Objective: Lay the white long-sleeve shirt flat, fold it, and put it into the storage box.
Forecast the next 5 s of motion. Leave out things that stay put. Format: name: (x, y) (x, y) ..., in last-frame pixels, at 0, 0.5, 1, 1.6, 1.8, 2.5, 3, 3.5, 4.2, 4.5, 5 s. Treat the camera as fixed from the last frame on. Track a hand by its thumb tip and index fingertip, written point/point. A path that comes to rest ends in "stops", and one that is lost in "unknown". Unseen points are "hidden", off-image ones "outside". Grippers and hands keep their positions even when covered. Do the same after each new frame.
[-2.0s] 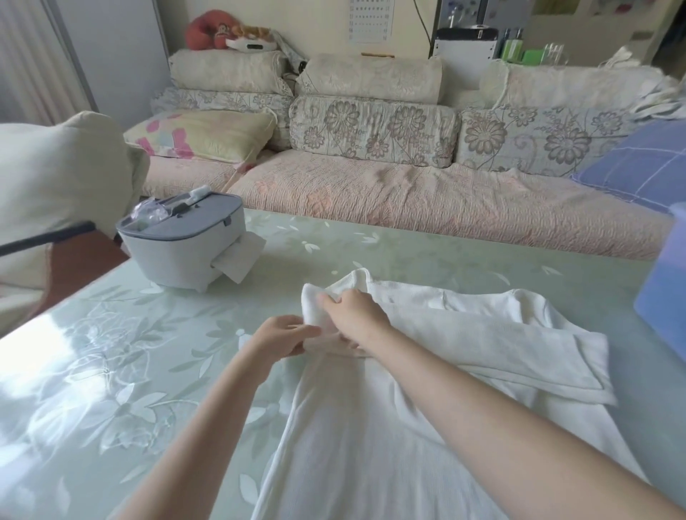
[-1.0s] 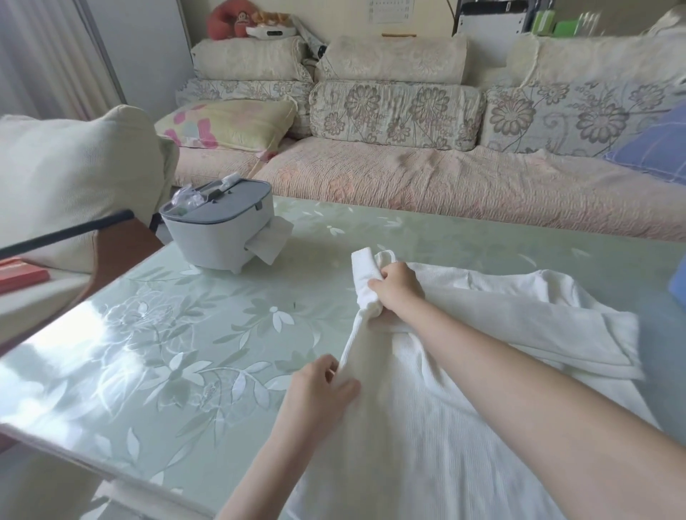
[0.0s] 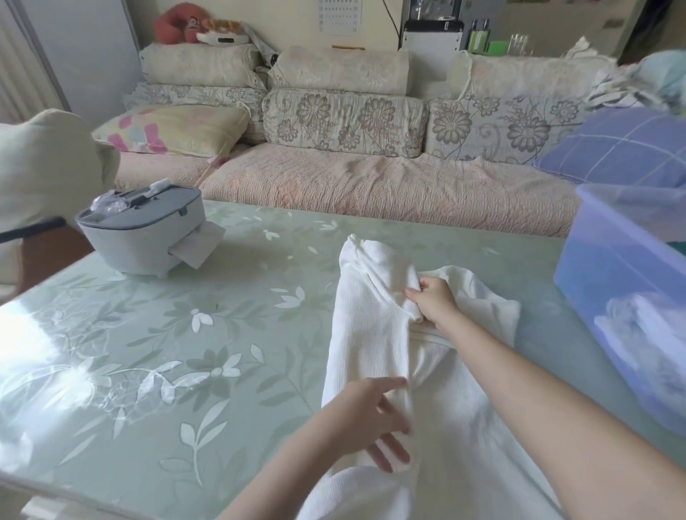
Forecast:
white long-sleeve shirt: (423, 386) (428, 392) (429, 391) (424, 391) (420, 394) (426, 422) (427, 430) (429, 430) (425, 420) (428, 396) (431, 393)
left hand: (397, 414)/(406, 372) (431, 471)/(408, 386) (416, 457)/(421, 406) (409, 399)/(396, 341) (386, 394)/(376, 351) outside outside outside (384, 387)/(394, 371) (471, 315)/(470, 303) (509, 311)/(485, 287)
right hand: (407, 291)/(413, 297) (415, 289)/(420, 287) (419, 299)/(428, 286) (378, 304)/(387, 279) (383, 310)/(387, 280) (382, 497)/(402, 451) (398, 516)/(406, 485) (408, 513)/(404, 486) (514, 401)/(519, 388) (508, 355)/(523, 359) (496, 393)/(510, 395)

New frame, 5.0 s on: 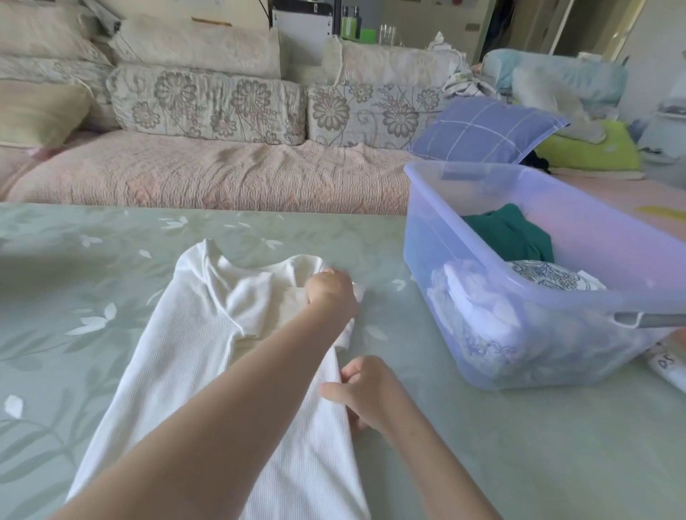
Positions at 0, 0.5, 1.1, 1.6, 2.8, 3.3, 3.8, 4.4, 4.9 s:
white long-sleeve shirt: (263, 402) (264, 406) (243, 386) (195, 377) (173, 423) (138, 477) (140, 469) (157, 441) (153, 441)
left hand: (353, 295)/(333, 273) (320, 284)/(311, 262) (302, 283)/(298, 269) (214, 274)/(219, 253) (159, 478)/(132, 486) outside outside (135, 513)/outside (135, 510)/outside
right hand: (323, 389)/(337, 388) (322, 419)/(333, 411) (260, 436)/(272, 380) (169, 488)/(174, 393) (212, 439)/(195, 423) (144, 486)/(149, 452) (166, 482)/(149, 438) (189, 337)/(189, 346) (165, 337)/(182, 343)

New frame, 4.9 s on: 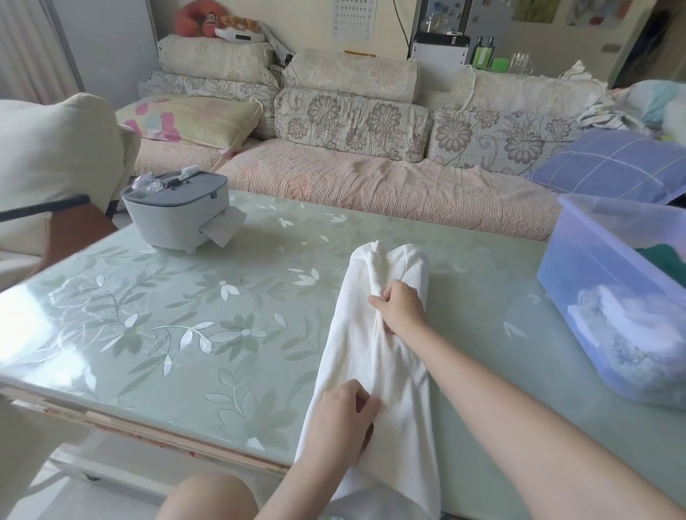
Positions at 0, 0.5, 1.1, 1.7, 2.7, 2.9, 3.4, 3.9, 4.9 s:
white long-sleeve shirt: (375, 359) (371, 363) (373, 367) (373, 379) (388, 369) (389, 370) (390, 369) (392, 367) (385, 364)
left hand: (376, 394)/(369, 405) (388, 416)/(372, 378) (369, 460)/(382, 438) (296, 489)/(362, 447) (355, 394)/(337, 376) (343, 409)/(333, 379) (367, 439)/(371, 408) (340, 450)/(370, 404) (338, 352)/(324, 379)
right hand: (370, 297)/(385, 302) (384, 349)/(372, 323) (390, 396)/(373, 360) (420, 495)/(376, 449) (435, 415)/(451, 435) (429, 412)/(436, 411) (431, 457)/(413, 416) (443, 463)/(419, 407) (430, 342)/(450, 368)

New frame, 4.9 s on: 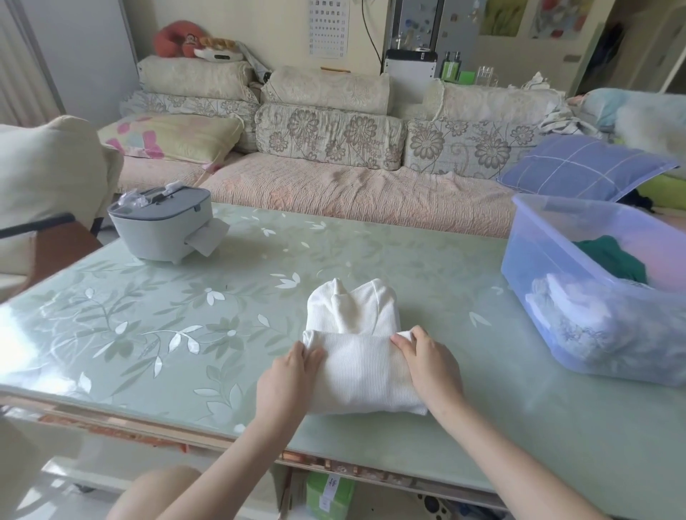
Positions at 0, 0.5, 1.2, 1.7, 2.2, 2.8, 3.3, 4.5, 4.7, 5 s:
white long-sleeve shirt: (357, 352) (358, 352) (358, 348) (362, 354) (361, 358) (362, 362) (374, 378) (661, 213) (634, 246) (613, 265)
left hand: (315, 343)/(302, 368) (319, 352)/(298, 333) (334, 395)/(330, 344) (327, 310)/(306, 313) (333, 324)/(316, 312) (340, 334)/(333, 331) (352, 368)/(353, 341) (645, 202)/(631, 178) (613, 236)/(605, 217) (590, 258)/(570, 246)
right hand: (396, 330)/(414, 352) (402, 387)/(413, 358) (389, 403)/(387, 343) (401, 317)/(405, 338) (390, 323)/(417, 323) (391, 374)/(397, 322) (408, 352)/(406, 346) outside (668, 240)/(657, 220) (637, 257)/(628, 240)

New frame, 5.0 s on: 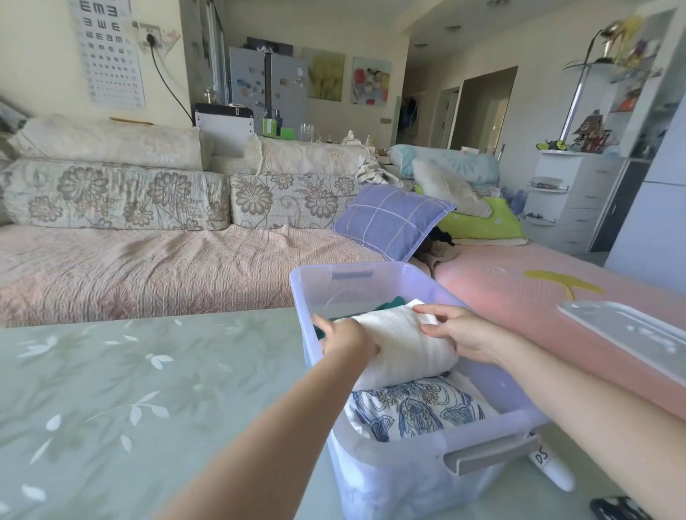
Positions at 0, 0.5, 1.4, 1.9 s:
white long-sleeve shirt: (399, 346) (399, 356) stops
left hand: (372, 347)/(355, 329) (378, 355)/(357, 343) (388, 332)/(368, 297) (371, 392)/(369, 347)
right hand: (419, 332)/(409, 310) (404, 342)/(390, 315) (388, 346)/(386, 311) (385, 366)/(390, 318)

